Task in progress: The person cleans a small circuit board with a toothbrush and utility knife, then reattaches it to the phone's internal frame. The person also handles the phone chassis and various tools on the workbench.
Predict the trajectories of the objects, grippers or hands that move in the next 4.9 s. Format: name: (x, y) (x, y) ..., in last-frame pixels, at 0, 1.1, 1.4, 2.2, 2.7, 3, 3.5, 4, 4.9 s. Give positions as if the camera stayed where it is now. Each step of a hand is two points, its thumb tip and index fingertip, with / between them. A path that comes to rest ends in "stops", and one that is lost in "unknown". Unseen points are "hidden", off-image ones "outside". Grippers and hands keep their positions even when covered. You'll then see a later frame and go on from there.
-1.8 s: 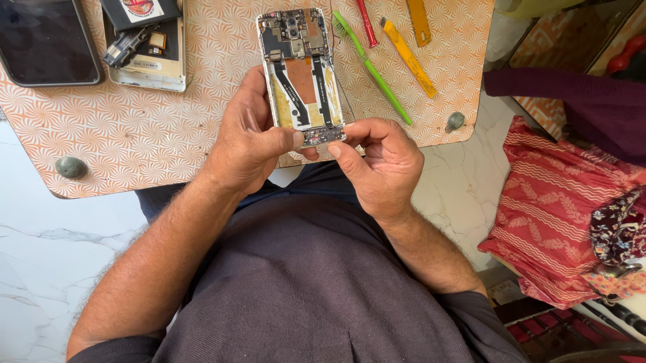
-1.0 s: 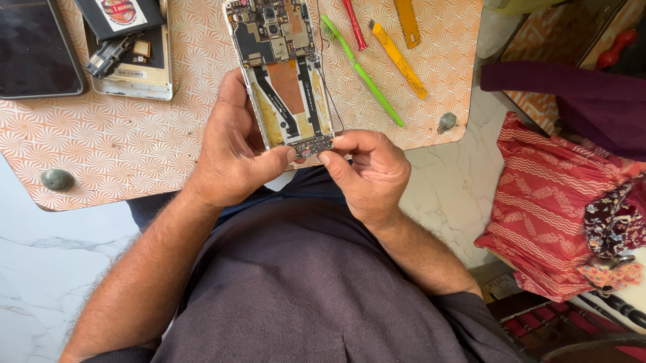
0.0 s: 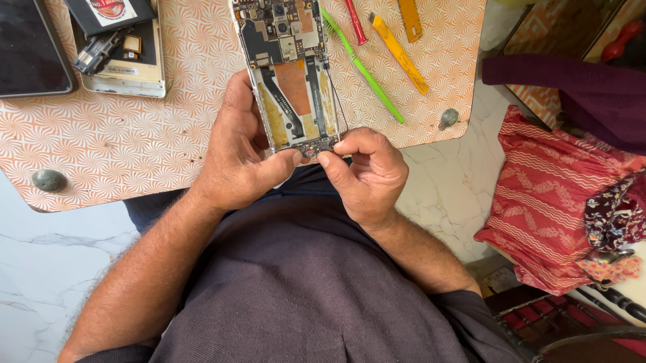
opened phone chassis with exposed circuits: (287, 77) (285, 76) (289, 77) (290, 77) (281, 72) (277, 71) (271, 60) (314, 170) (315, 148)
left hand: (293, 153)/(274, 65) (299, 145)/(272, 75) (300, 148)/(273, 71) (301, 145)/(276, 70) (303, 140)/(274, 68) (298, 140)/(270, 68) (315, 139)/(271, 79) (314, 159)/(310, 112) (305, 121)/(303, 107)
right hand: (323, 157)/(341, 148) (320, 148)/(344, 116) (324, 148)/(343, 118) (327, 136)/(338, 109) (329, 133)/(341, 98) (332, 139)/(337, 98) (333, 122)/(332, 115) (352, 161)/(348, 153) (332, 123)/(322, 110)

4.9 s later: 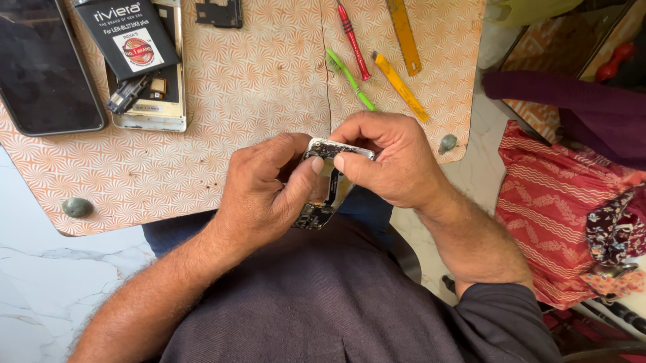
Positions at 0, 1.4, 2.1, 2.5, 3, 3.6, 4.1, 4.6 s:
opened phone chassis with exposed circuits: (325, 184) (309, 162) (308, 156) (311, 156) (304, 157) (269, 70) (266, 80) (259, 85)
left hand: (317, 161)/(314, 149) (299, 144)/(294, 136) (300, 133)/(295, 125) (302, 135)/(300, 120) (258, 115)/(298, 103) (291, 123)/(251, 72) (310, 142)/(295, 102) (298, 151)/(290, 108)
right hand: (340, 160)/(331, 149) (318, 150)/(314, 140) (317, 139)/(317, 132) (320, 137)/(317, 126) (357, 107)/(352, 99) (335, 121)/(327, 111) (323, 131)/(320, 129) (332, 146)/(323, 128)

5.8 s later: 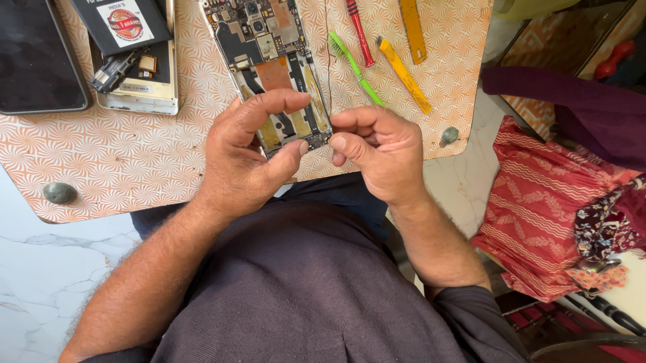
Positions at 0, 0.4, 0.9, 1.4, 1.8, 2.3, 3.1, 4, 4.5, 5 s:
opened phone chassis with exposed circuits: (270, 71) (267, 73) (269, 78) (265, 79) (265, 80) (266, 80) (262, 79) (246, 69) (260, 67) (259, 75)
left hand: (298, 148)/(299, 101) (296, 147)/(303, 117) (296, 148)/(301, 130) (292, 149)/(297, 130) (293, 148)/(297, 130) (293, 148)/(297, 129) (293, 150)/(297, 131) (283, 140)/(285, 121) (292, 134)/(292, 115) (281, 143)/(283, 123)
right hand: (338, 140)/(338, 119) (335, 141)/(336, 123) (331, 142)/(336, 125) (332, 143)/(335, 127) (331, 142)/(334, 128) (330, 141)/(335, 127) (335, 138)/(338, 120) (414, 100)/(422, 89) (438, 91)/(446, 79) (334, 138)/(342, 113)

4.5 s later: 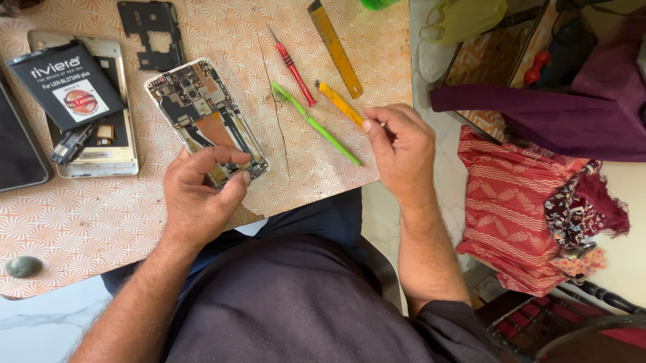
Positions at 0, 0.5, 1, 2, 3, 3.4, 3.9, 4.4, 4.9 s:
opened phone chassis with exposed circuits: (207, 123) (207, 130) (198, 133) (194, 133) (197, 133) (193, 133) (197, 134) (191, 130) (190, 128)
left hand: (245, 176)/(242, 160) (236, 186)/(235, 168) (232, 186)/(230, 169) (231, 185)/(225, 168) (234, 181)/(226, 165) (232, 180)/(224, 166) (233, 181)/(226, 168) (228, 182)/(218, 168) (226, 177)/(224, 168)
right hand: (367, 121)/(371, 111) (283, 174)/(285, 153) (256, 168)/(254, 149) (247, 156)/(244, 140) (248, 152)/(255, 154) (247, 153)/(253, 148) (245, 151)/(253, 152) (254, 150)/(256, 145) (256, 164)/(249, 158)

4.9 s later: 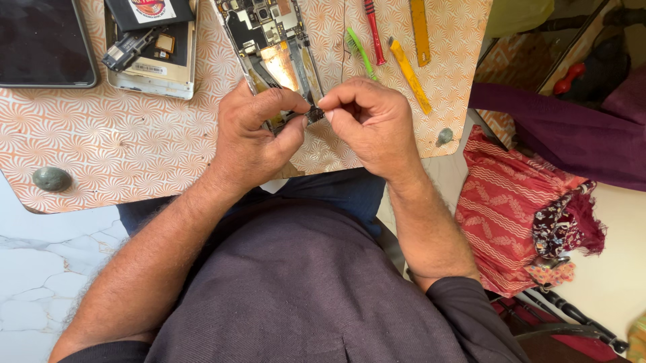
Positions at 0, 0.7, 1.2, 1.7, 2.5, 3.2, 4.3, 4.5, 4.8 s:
opened phone chassis with exposed circuits: (273, 55) (277, 51) (272, 55) (267, 58) (286, 64) (289, 68) (285, 69) (284, 68) (281, 63)
left hand: (300, 119)/(302, 108) (313, 123)/(310, 98) (308, 129)/(311, 102) (303, 129)/(306, 108) (306, 139)/(310, 119) (307, 144)/(310, 122) (314, 144)/(302, 126) (309, 142)/(303, 122) (299, 135)/(299, 114)
right hand: (329, 113)/(326, 104) (346, 118)/(337, 105) (341, 122)/(337, 111) (346, 117)/(348, 102) (343, 130)/(345, 118) (340, 138)/(341, 125) (334, 141)/(336, 129) (335, 135)/(337, 123) (327, 130)/(332, 117)

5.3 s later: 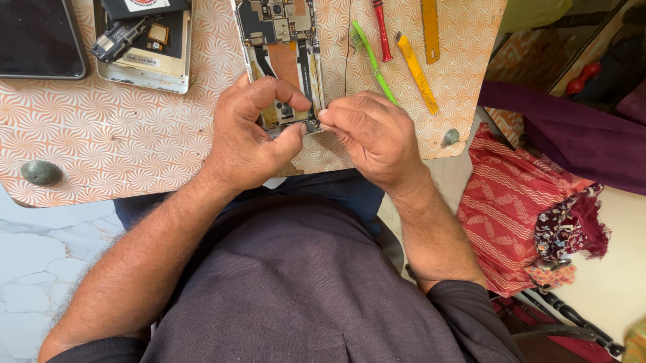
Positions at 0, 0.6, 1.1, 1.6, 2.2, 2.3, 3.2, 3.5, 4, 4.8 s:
left hand: (295, 131)/(296, 110) (295, 128)/(297, 111) (295, 129)/(297, 110) (295, 128)/(293, 111) (298, 125)/(290, 109) (297, 125)/(289, 109) (298, 126)/(288, 108) (299, 127)/(287, 107) (290, 128)/(285, 109) (277, 126)/(291, 79)
right hand: (321, 127)/(325, 115) (324, 134)/(318, 120) (323, 135)/(317, 120) (322, 135)/(315, 120) (318, 139)/(310, 121) (318, 139)/(309, 121) (317, 129)/(317, 117) (318, 122)/(334, 98) (314, 123)/(330, 95) (324, 117)/(339, 91)

